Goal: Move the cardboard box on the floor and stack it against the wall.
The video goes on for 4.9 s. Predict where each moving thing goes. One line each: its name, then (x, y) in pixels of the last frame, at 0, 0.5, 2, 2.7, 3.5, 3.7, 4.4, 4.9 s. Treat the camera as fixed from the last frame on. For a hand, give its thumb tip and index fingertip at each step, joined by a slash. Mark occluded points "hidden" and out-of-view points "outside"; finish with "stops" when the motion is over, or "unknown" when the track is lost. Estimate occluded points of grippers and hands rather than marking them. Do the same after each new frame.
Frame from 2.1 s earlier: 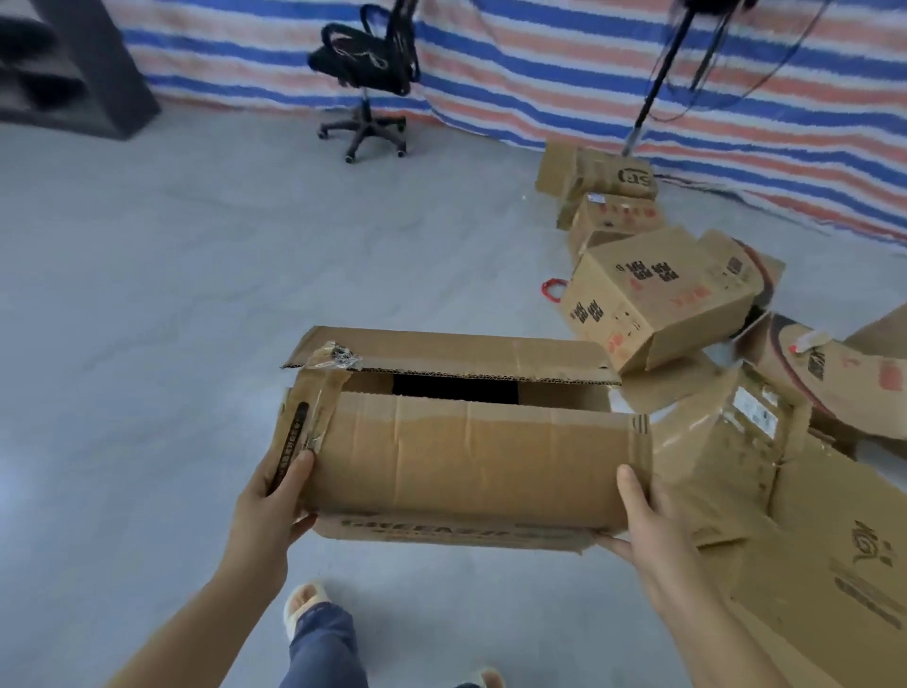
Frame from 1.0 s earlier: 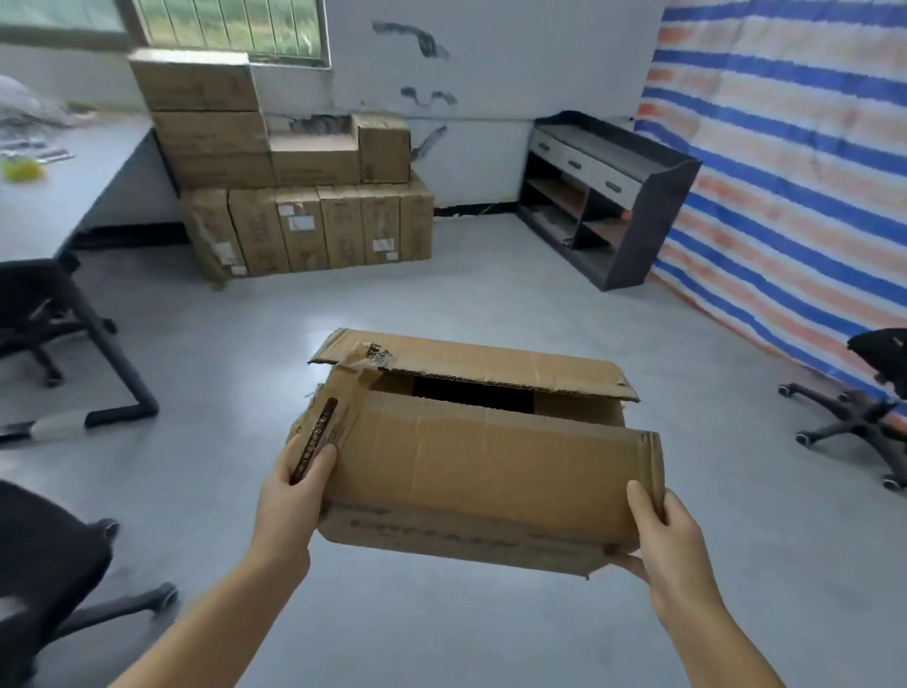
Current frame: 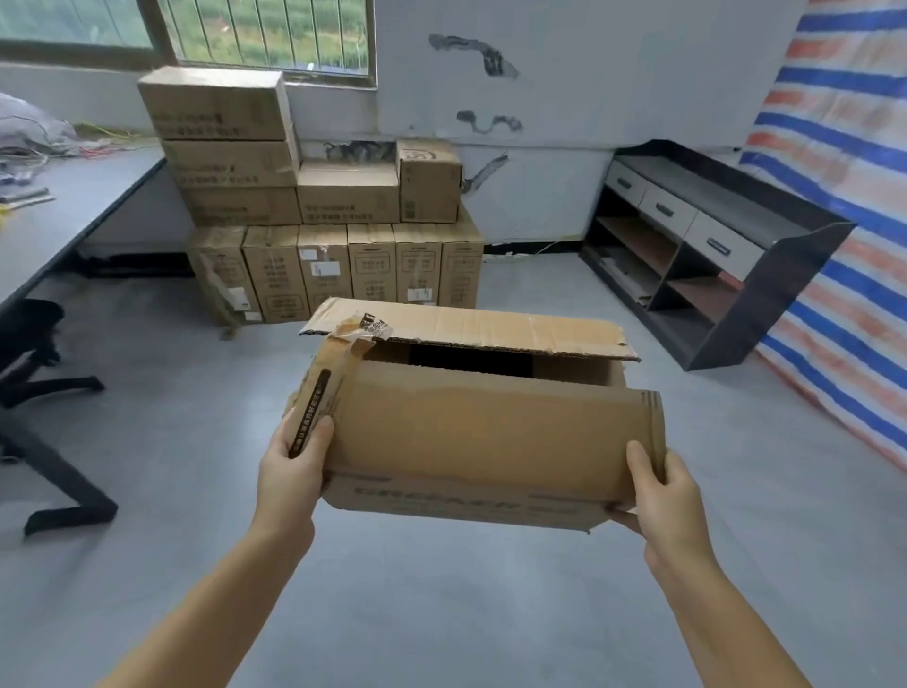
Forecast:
open GREENER cardboard box: (478, 418) (483, 278) (447, 176) (441, 201) stops
left hand: (324, 412)/(316, 394) (394, 268)/(386, 262) (408, 166)/(402, 168) (410, 196)/(402, 196) (405, 175)/(394, 178) (410, 159)/(405, 159) (428, 141)/(431, 144) (432, 156)/(441, 160)
right hand: (632, 435)/(625, 437) (575, 267)/(571, 273) (488, 162)/(486, 166) (478, 196)/(481, 204) (483, 179)/(491, 181) (480, 164)/(483, 165) (467, 146)/(478, 154) (443, 173)/(459, 181)

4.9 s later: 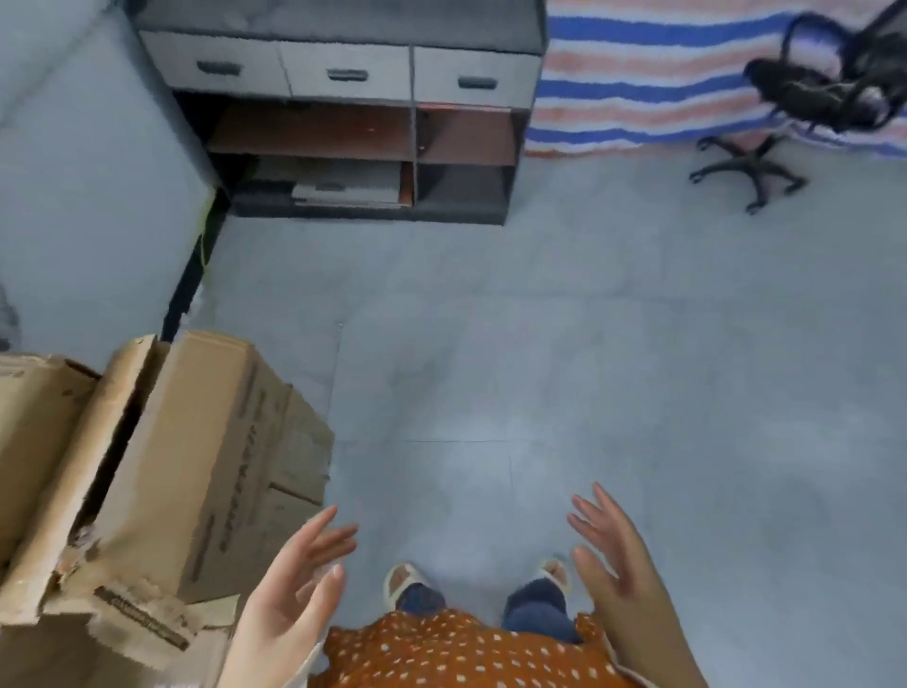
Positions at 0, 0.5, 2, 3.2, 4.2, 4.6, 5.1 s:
left hand: (357, 558)/(349, 511) outside outside outside outside outside outside
right hand: (575, 548)/(590, 487) outside outside outside outside outside outside

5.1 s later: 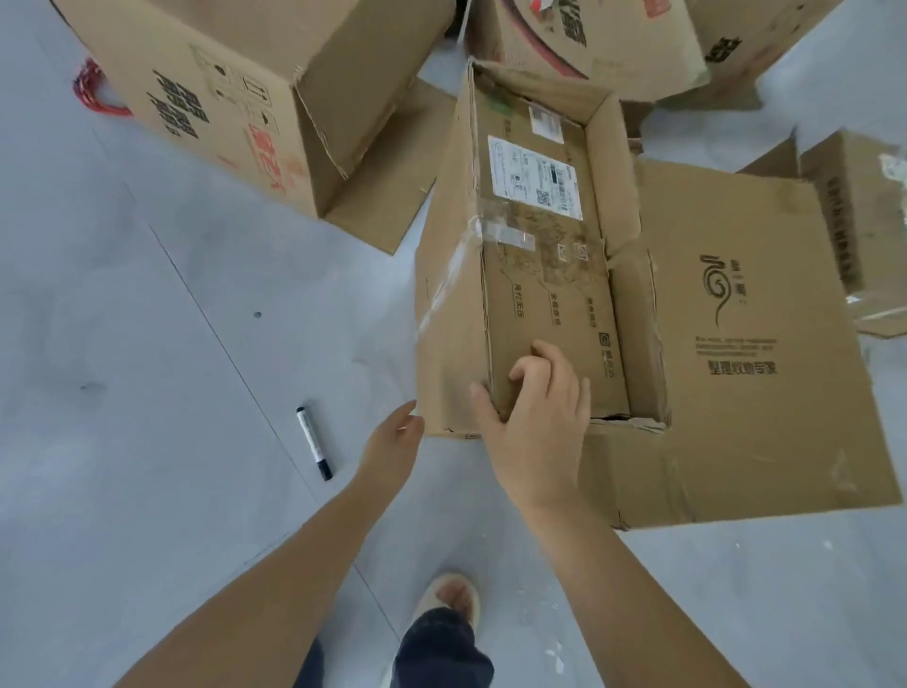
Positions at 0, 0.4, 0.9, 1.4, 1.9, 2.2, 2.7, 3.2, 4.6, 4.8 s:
flat taped cardboard box: (531, 255) (552, 256) (583, 267) (581, 260) (450, 267) (330, 271) hidden hidden hidden hidden
left hand: (417, 415)/(417, 396) (496, 398)/(481, 376) (502, 393)/(496, 382) (451, 382)/(452, 394) (89, 364)/(121, 373) unknown
right hand: (480, 384)/(513, 383) (561, 360)/(582, 375) (623, 372)/(641, 331) (698, 331)/(709, 287) outside/(889, 247) unknown

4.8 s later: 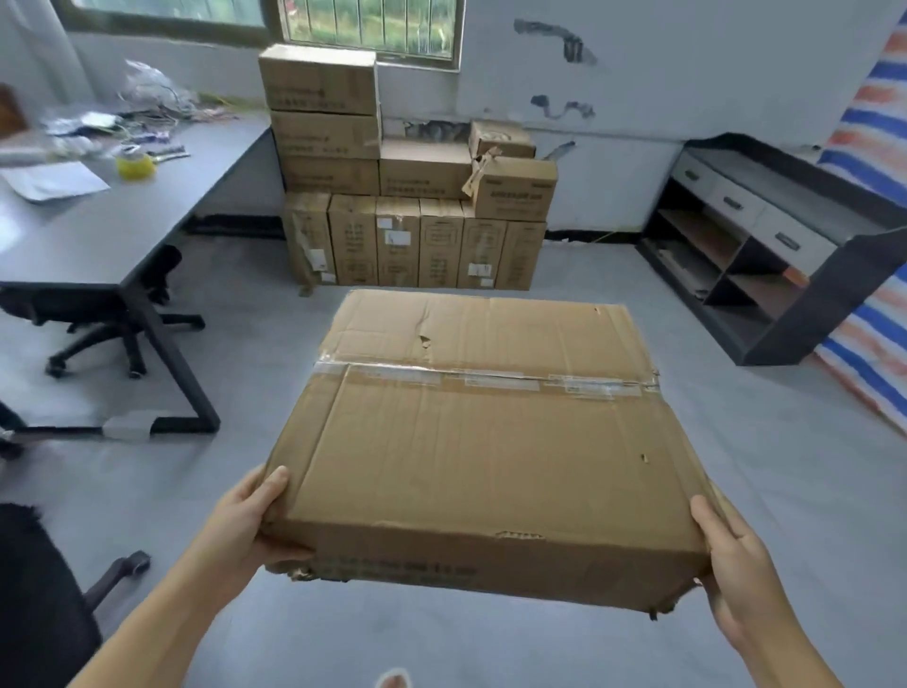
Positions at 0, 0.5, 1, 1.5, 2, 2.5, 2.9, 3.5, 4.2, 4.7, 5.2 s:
flat taped cardboard box: (489, 447) (440, 272) (440, 175) (436, 109) (441, 79) (431, 91) (427, 111) (425, 115) stops
left hand: (288, 475)/(306, 469) (309, 279)/(316, 281) (352, 178)/(354, 180) (367, 105)/(369, 107) (386, 71)/(389, 71) (386, 79)/(388, 80) (384, 102)/(384, 106) (385, 118)/(380, 128) (399, 94)/(394, 93) (419, 121)/(419, 107) (412, 125)/(419, 110)
right hand: (699, 500)/(691, 476) (565, 285)/(565, 274) (530, 178)/(528, 173) (504, 113)/(504, 107) (498, 82)/(498, 80) (481, 89)/(483, 92) (473, 110)/(476, 115) (470, 117)/(475, 120) (459, 99)/(460, 96) (466, 133)/(467, 126) (450, 151)/(457, 128)

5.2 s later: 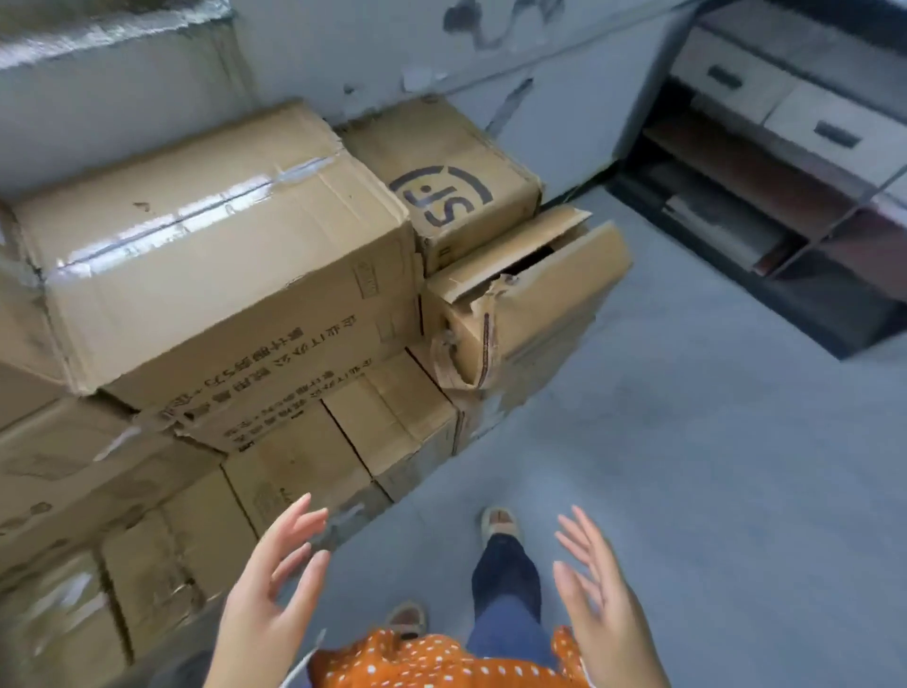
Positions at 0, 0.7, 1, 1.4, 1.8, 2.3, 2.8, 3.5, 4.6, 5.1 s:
left hand: (326, 558)/(325, 502) outside outside unknown
right hand: (549, 573)/(564, 522) outside unknown

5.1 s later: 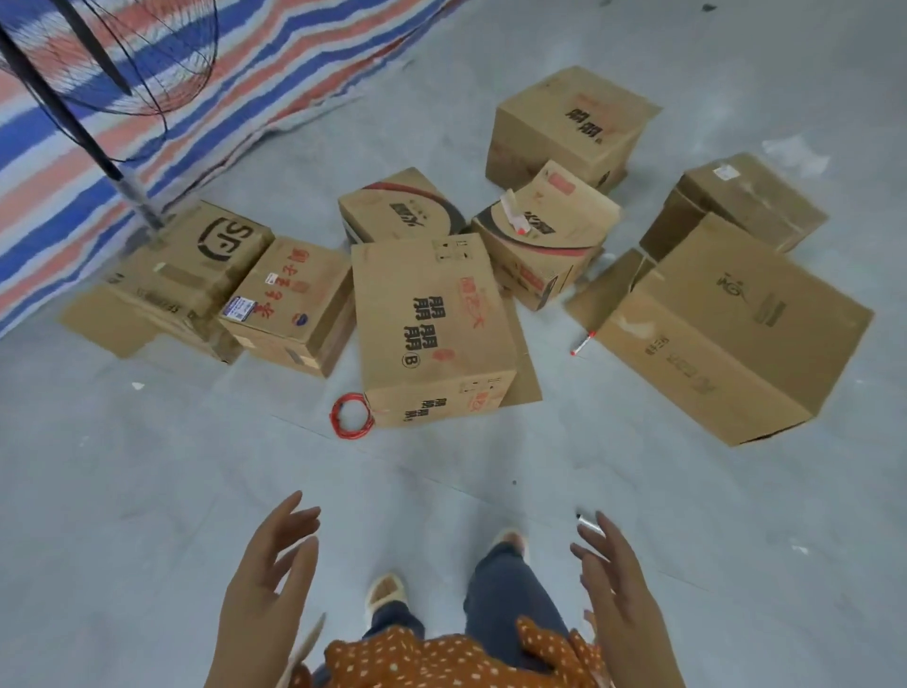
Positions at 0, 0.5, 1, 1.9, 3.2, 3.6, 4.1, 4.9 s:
large cardboard box with black and red characters: (432, 329) (432, 329) (432, 329) (450, 307) outside outside hidden hidden
left hand: (311, 539)/(319, 498) (411, 361)/(404, 333) (378, 352)/(365, 351) (374, 319)/(372, 320) outside unknown
right hand: (581, 559)/(584, 514) (612, 320)/(604, 307) (528, 334)/(530, 332) (554, 294)/(547, 296) (230, 393)/(212, 406) outside unknown

